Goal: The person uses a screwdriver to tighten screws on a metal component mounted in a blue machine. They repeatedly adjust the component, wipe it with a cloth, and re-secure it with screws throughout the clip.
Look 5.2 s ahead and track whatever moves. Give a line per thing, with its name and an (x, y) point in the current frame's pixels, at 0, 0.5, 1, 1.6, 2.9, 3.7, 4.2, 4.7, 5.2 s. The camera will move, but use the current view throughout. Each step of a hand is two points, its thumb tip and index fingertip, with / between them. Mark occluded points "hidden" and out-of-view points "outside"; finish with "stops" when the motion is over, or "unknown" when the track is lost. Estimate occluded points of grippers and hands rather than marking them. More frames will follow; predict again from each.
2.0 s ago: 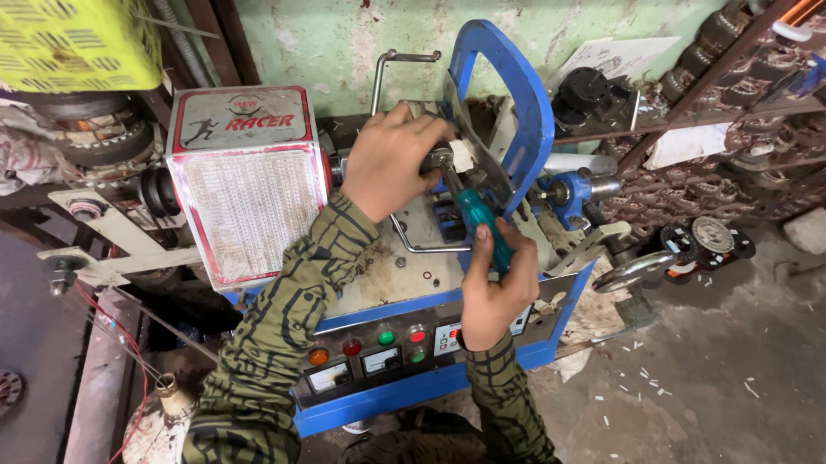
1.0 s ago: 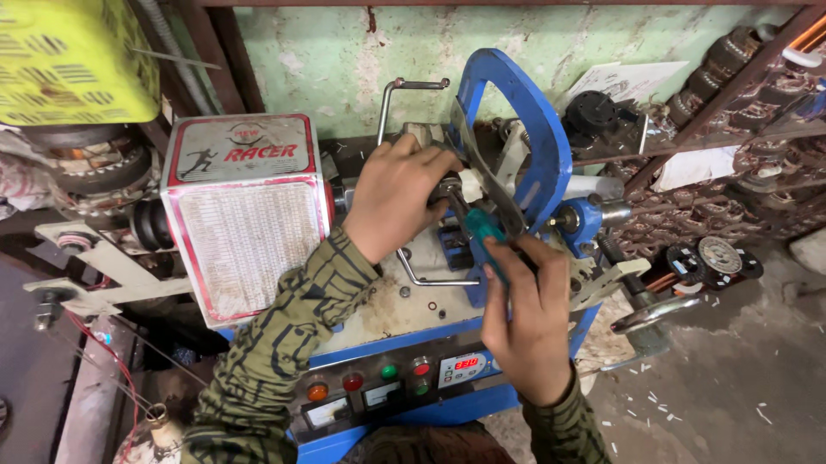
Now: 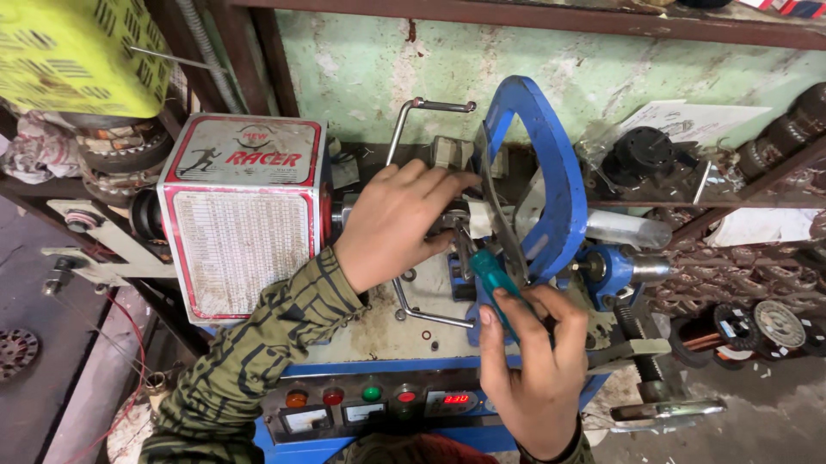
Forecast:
teal-handled screwdriver: (488, 269) (502, 282) (515, 287) (520, 295) (518, 312) (519, 321) (519, 320) (514, 313) (511, 308)
left hand: (447, 242)/(474, 177) (460, 256)/(499, 177) (474, 263)/(519, 177) (479, 264)/(523, 183) (485, 272)/(537, 203) (487, 273)/(532, 208) (484, 275)/(535, 210) (490, 231)/(485, 207) (495, 217)/(471, 198)
right hand: (486, 314)/(503, 295) (499, 327)/(517, 312) (515, 332)/(531, 322) (524, 343)/(530, 334) (522, 364)/(528, 365) (520, 370)/(532, 360) (519, 369)/(531, 358) (513, 360)/(521, 346) (509, 356)/(516, 341)

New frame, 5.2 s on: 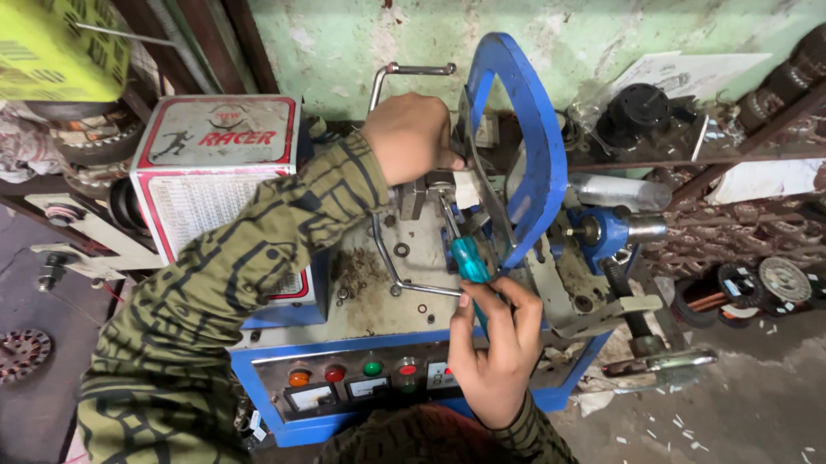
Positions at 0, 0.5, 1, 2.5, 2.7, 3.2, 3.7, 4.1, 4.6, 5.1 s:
teal-handled screwdriver: (467, 255) (476, 261) (482, 263) (472, 270) (474, 267) (476, 266) (475, 265) (475, 265) (473, 262) (482, 263)
left hand: (457, 169)/(433, 151) (451, 163)/(443, 152) (457, 165)/(452, 154) (462, 167)/(458, 154) (453, 168)/(456, 151) (465, 165)/(459, 151) (461, 165)/(462, 152) (463, 155)/(462, 148) (460, 137)/(462, 122) (408, 318)/(402, 307)
right hand: (466, 304)/(471, 286) (474, 310)/(484, 293) (482, 301)/(507, 276) (471, 308)/(486, 289) (473, 306)/(487, 287) (473, 303)/(487, 285) (472, 306)/(487, 287) (473, 303)/(487, 285) (472, 299)/(483, 281) (484, 296)/(495, 283)

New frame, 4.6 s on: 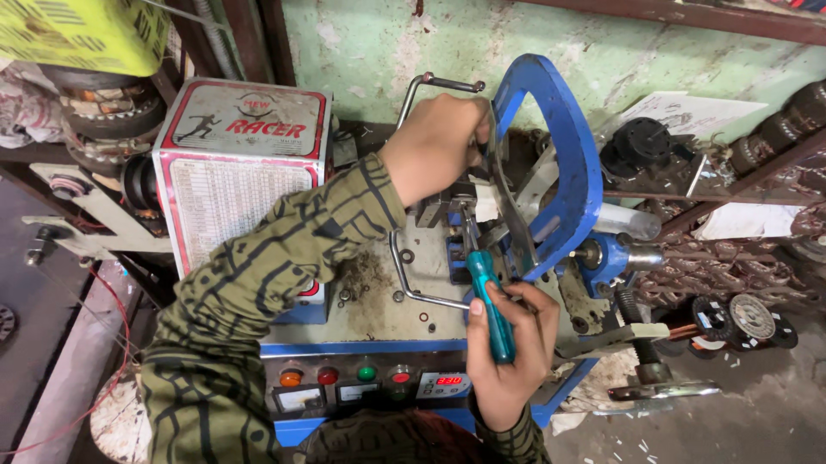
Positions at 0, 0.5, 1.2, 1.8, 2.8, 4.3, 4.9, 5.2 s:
teal-handled screwdriver: (481, 268) (492, 270) (492, 268) (499, 291) (650, 183) (484, 168) (477, 163) (477, 161)
left hand: (476, 144)/(481, 129) (418, 319)/(413, 307) (396, 315)/(391, 309) (398, 309)/(401, 292) (436, 194)/(429, 225) (415, 213)/(410, 198) (419, 209)/(432, 166) (411, 206)/(419, 186)
right hand: (477, 305)/(491, 288) (491, 302)/(503, 290) (490, 302)/(505, 290) (504, 335)/(521, 316) (674, 224)/(658, 141) (475, 173)/(467, 162) (468, 175)/(459, 160) (466, 175)/(458, 161)

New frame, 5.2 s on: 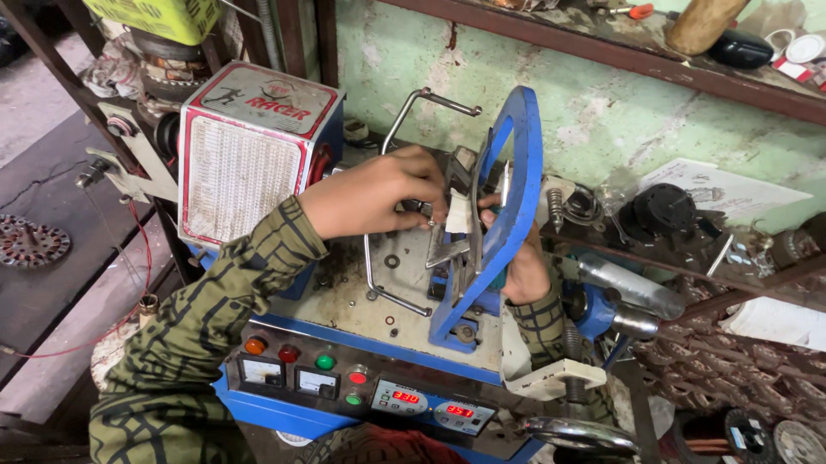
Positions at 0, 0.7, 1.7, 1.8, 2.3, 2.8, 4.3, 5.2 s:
teal-handled screwdriver: (503, 206) (507, 217) (516, 213) (514, 213) (519, 219) (525, 215) (506, 250) (508, 257)
metal component with white tape: (458, 213) (458, 213) (464, 211) (466, 211) (472, 215) (472, 215) (457, 207) (457, 194)
small steel bolt: (432, 223) (389, 269) hidden hidden hidden hidden hidden (365, 295)
left hand: (424, 232)/(435, 215) (383, 281)/(385, 260) (450, 252)/(439, 251) (464, 241)/(451, 262) (416, 266)/(416, 266) (401, 288)/(398, 278) (446, 258)/(424, 233) (432, 206)/(451, 189)
right hand: (489, 217)/(485, 203) (495, 228)/(492, 202) (512, 228)/(501, 197) (509, 229)/(498, 195) (504, 232)/(499, 204) (511, 220)/(505, 201) (508, 211)/(503, 185) (508, 212)/(497, 191)

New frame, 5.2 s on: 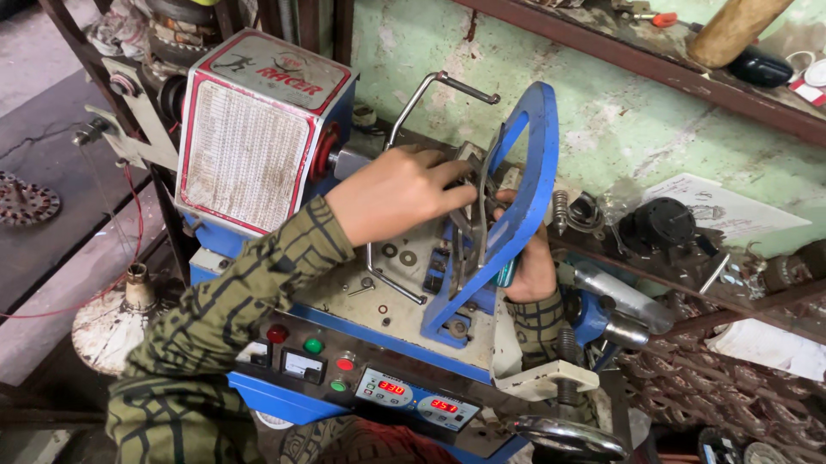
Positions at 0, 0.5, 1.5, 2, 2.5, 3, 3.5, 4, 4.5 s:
teal-handled screwdriver: (508, 262) (512, 220) (497, 229) (508, 228) (526, 247) (697, 385) outside outside outside
metal component with white tape: (465, 193) (465, 167) (473, 150) (467, 148) (443, 168) (356, 359) outside outside outside
left hand: (438, 203)/(460, 188) (462, 158)/(477, 124) (491, 128)/(503, 113) (479, 112)/(499, 89) (444, 122)/(467, 101) (345, 323)/(360, 308) outside outside outside
right hand: (512, 216)/(503, 194) (504, 209)/(502, 184) (465, 232)/(489, 179) (492, 230)/(498, 186) (524, 217)/(539, 185) (714, 361)/(687, 372) outside outside outside

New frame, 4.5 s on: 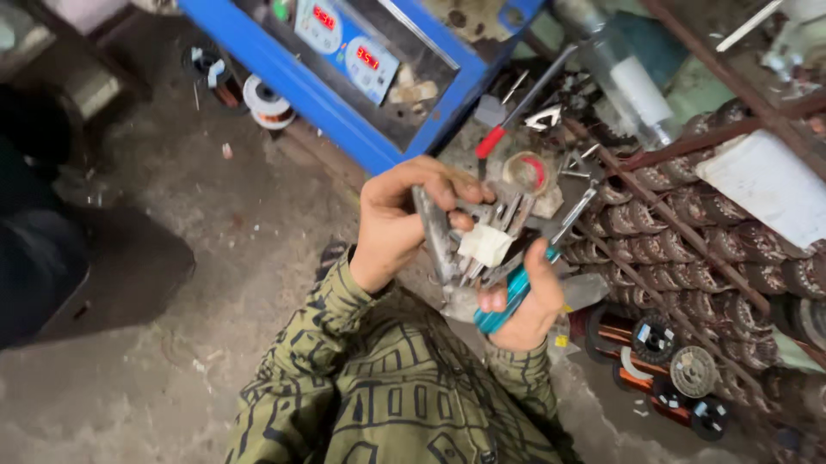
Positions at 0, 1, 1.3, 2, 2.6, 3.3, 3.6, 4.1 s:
teal-handled screwdriver: (527, 273) (515, 256) (488, 242) (555, 237) (581, 225) (583, 202) (597, 214) (581, 244)
metal component with white tape: (483, 245) (485, 211) (462, 192) (540, 199) (570, 187) (568, 160) (566, 170) (549, 218)
left hand: (464, 223)/(445, 204) (486, 193)/(468, 164) (468, 170)/(469, 150) (539, 179)/(546, 166) (568, 180)/(573, 163) (567, 162)/(574, 144) (558, 164)/(577, 151) (552, 196)/(565, 182)
right hand: (547, 245)/(514, 262) (539, 223)/(513, 233) (508, 206)/(495, 210) (564, 206)/(570, 195) (583, 211)/(589, 191) (589, 174)/(589, 167) (580, 187)/(579, 180) (563, 223)/(558, 230)

